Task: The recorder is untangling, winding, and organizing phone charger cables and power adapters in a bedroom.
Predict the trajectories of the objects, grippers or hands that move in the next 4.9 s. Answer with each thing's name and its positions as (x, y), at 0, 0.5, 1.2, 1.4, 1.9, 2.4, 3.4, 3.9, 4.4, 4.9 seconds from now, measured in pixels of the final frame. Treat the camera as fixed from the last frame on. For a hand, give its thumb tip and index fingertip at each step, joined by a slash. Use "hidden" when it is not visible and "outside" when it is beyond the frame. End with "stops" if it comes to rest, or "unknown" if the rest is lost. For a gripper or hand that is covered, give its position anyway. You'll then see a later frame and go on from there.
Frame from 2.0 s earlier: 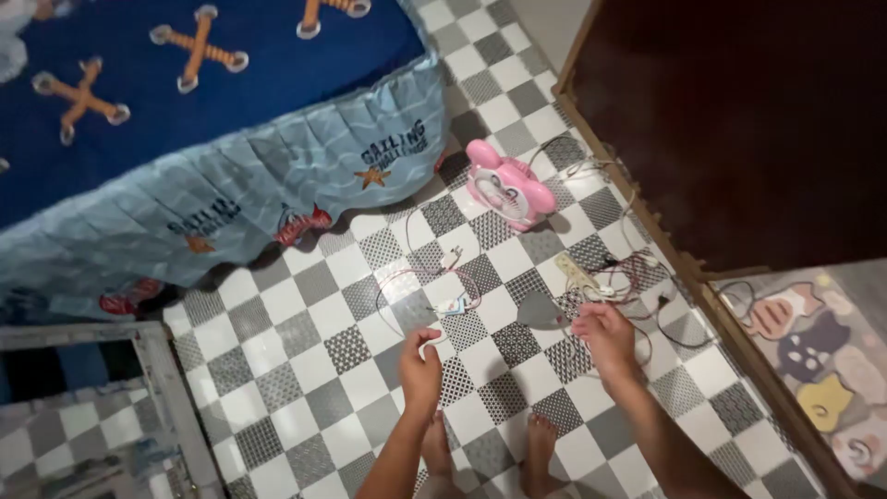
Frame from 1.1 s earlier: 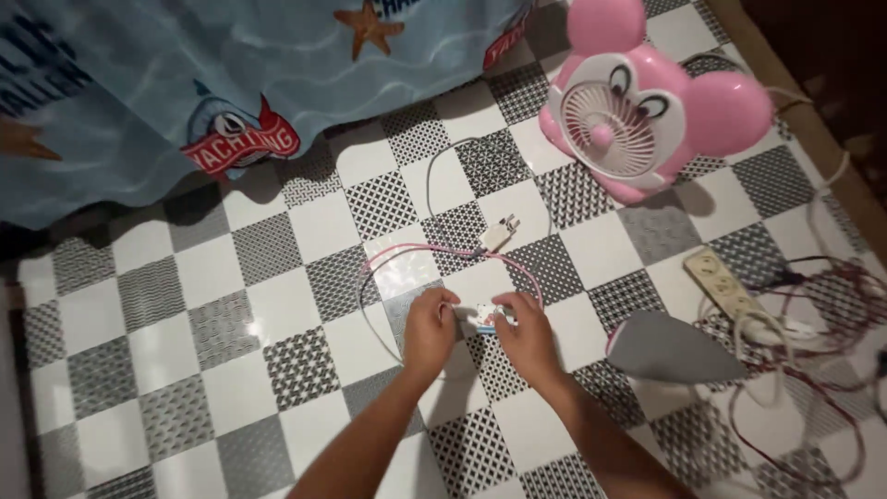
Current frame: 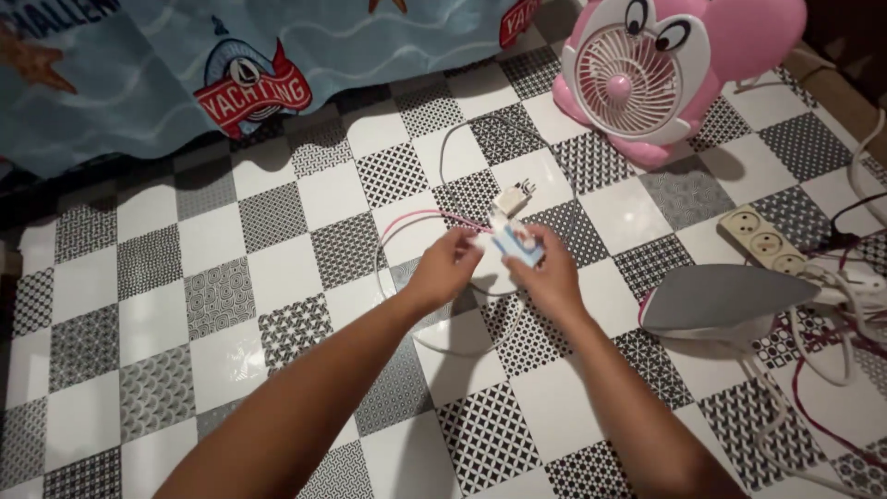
Hello Kitty charger with pink and white cable: (516, 245) (500, 221) (419, 199) (430, 242) (481, 292) (462, 289) hidden hidden hidden hidden
left hand: (480, 249)/(473, 234) (503, 191)/(480, 146) (393, 164)/(390, 176) (422, 221)/(427, 197) (512, 243)/(519, 236) (491, 216)/(493, 240) outside unknown
right hand: (507, 260)/(523, 232) (522, 209)/(510, 213) (549, 212)/(543, 215) (550, 193)/(543, 198) (561, 185)/(553, 191) (534, 207)/(531, 211) outside unknown

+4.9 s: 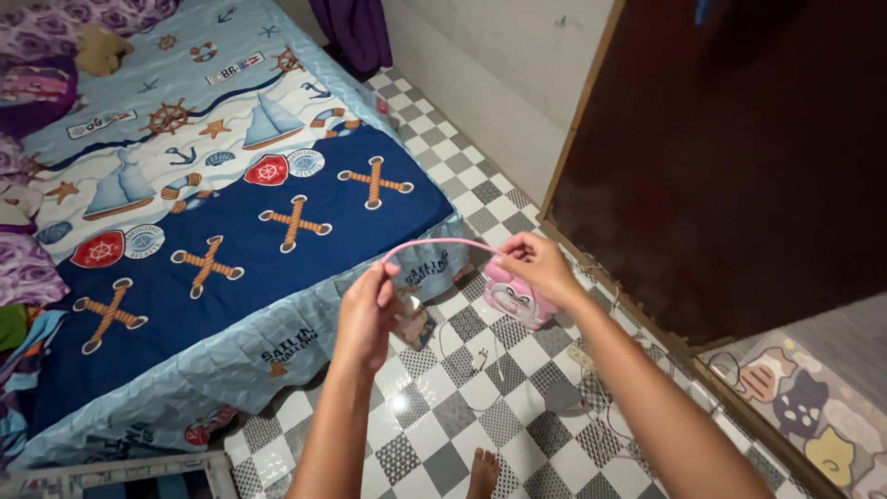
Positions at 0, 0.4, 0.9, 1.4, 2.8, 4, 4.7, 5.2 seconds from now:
Hello Kitty charger with pink and white cable: (409, 316) (408, 299) (377, 271) (322, 258) (299, 245) (289, 215) (312, 251) (324, 245)
left hand: (378, 266)/(398, 275) (360, 245)/(378, 253) (337, 221)/(358, 222) (292, 200)/(316, 201) (269, 179)/(298, 192) (268, 176)/(295, 178) (325, 198)/(347, 221) (327, 195)/(343, 210)
right hand: (499, 262)/(501, 254) (499, 260)/(498, 251) (464, 228)/(464, 229) (392, 255)/(394, 261) (332, 178)/(334, 175) (343, 236)/(345, 242) (357, 193)/(359, 201) (354, 186)/(354, 184)

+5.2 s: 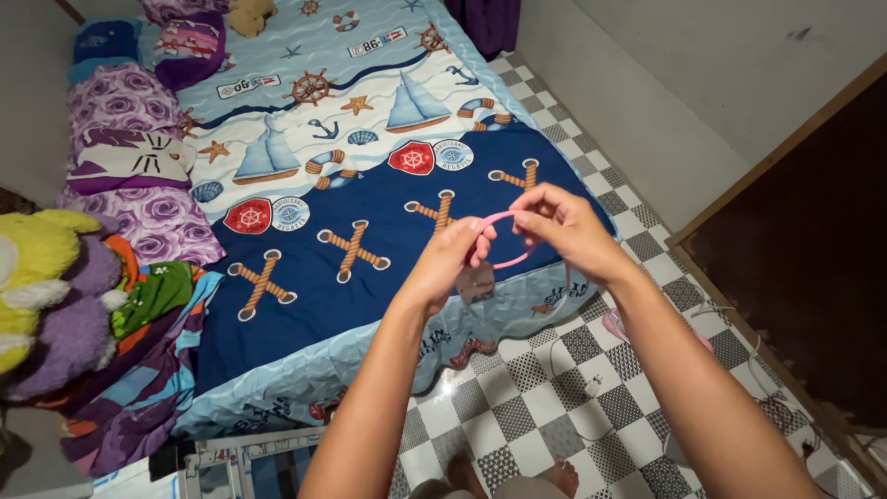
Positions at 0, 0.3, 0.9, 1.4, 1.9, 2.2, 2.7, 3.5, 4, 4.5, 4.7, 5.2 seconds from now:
Hello Kitty charger with pink and white cable: (478, 280) (485, 283) (502, 286) (512, 287) (504, 288) (446, 271) (431, 274) (476, 292) (484, 290) (496, 292) (500, 294) (511, 292)
left hand: (477, 224)/(491, 239) (483, 225)/(497, 239) (490, 228)/(510, 239) (500, 213)/(523, 229) (492, 216)/(506, 231) (426, 211)/(435, 220) (415, 212)/(434, 226) (444, 223)/(465, 242) (449, 226)/(470, 238) (475, 233)/(494, 249) (474, 220)/(491, 243) (493, 217)/(507, 237)
right hand: (520, 219)/(515, 214) (522, 217)/(518, 213) (537, 210)/(531, 208) (538, 203)/(533, 199) (536, 210)/(528, 206) (559, 201)/(547, 190) (509, 203)/(515, 143) (495, 212)/(479, 221) (495, 213)/(472, 204) (515, 219)/(504, 211) (519, 216)/(506, 210) (536, 212)/(521, 202)

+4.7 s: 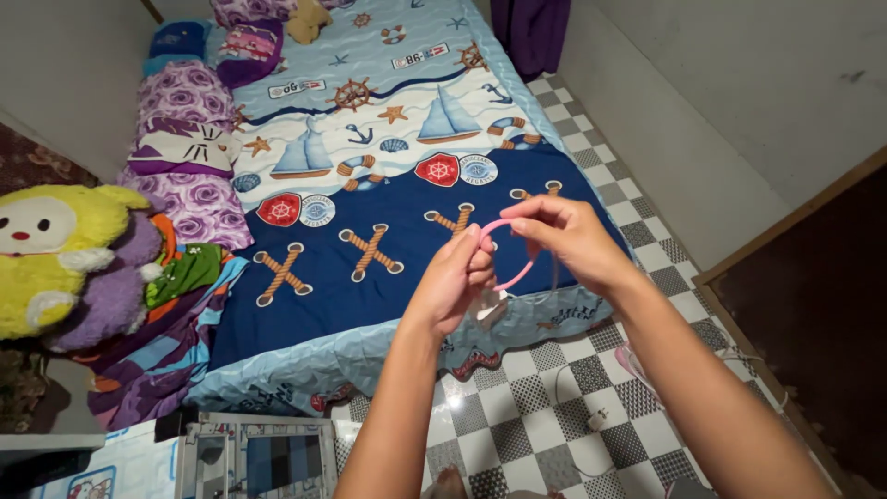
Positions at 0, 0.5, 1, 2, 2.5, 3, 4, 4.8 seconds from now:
Hello Kitty charger with pink and white cable: (491, 299) (501, 299) (503, 295) (491, 282) (487, 279) (500, 282) (509, 285) (510, 281)
left hand: (473, 225)/(487, 249) (491, 224)/(503, 245) (495, 219)/(504, 241) (480, 212)/(492, 231) (473, 211)/(482, 230) (489, 211)/(498, 231) (510, 200)/(520, 226) (503, 193)/(516, 215)
right hand: (515, 225)/(505, 218) (533, 223)/(521, 212) (538, 222)/(525, 210) unknown

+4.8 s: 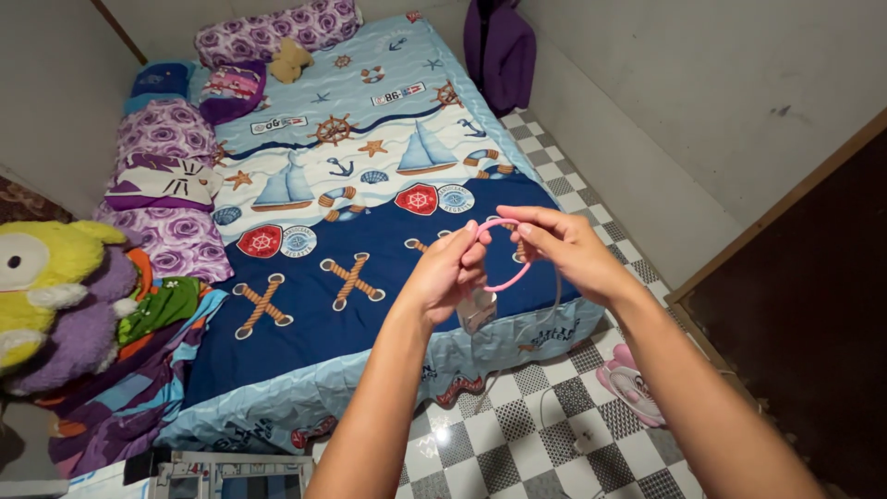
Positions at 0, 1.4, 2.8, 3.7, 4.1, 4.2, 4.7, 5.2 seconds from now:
Hello Kitty charger with pink and white cable: (480, 304) (481, 313) (509, 327) (499, 321) (495, 323) (493, 323) (490, 326) (504, 316)
left hand: (471, 222)/(484, 242) (463, 220)/(473, 243) (494, 237)/(512, 260) (482, 227)/(498, 239) (486, 231)/(505, 240) (487, 232)/(508, 240) (495, 242)/(504, 245) (509, 240)/(522, 252)
right hand: (522, 227)/(502, 213) (578, 287)/(573, 271) (566, 223)/(542, 243) (507, 309)/(514, 304) (508, 313)/(513, 306) (508, 312)/(512, 307) (511, 321)/(510, 311) (563, 271)/(585, 236)

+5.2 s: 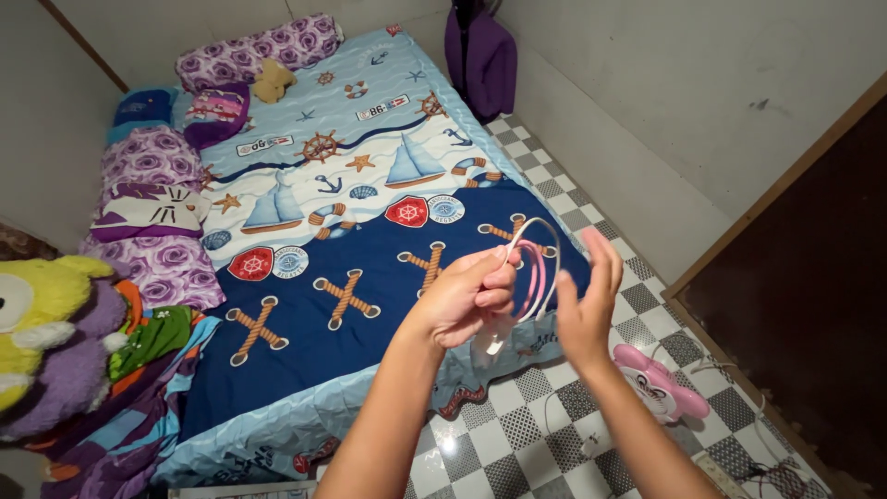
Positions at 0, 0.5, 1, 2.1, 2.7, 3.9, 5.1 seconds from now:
Hello Kitty charger with pink and white cable: (499, 326) (478, 314) (490, 319) (526, 336) (520, 333) (493, 326) (510, 301)
left hand: (499, 248)/(512, 260) (479, 238)/(487, 249) (497, 239)/(511, 251) (541, 256)/(558, 278) (528, 251)/(542, 267) (500, 258)/(513, 271) (481, 264)/(498, 263)
right hand: (556, 276)/(575, 240) (563, 315)/(555, 304) (553, 370)/(541, 352) (589, 252)/(559, 255) (564, 253)/(544, 247) (522, 264)/(512, 259) (532, 310)/(516, 302)

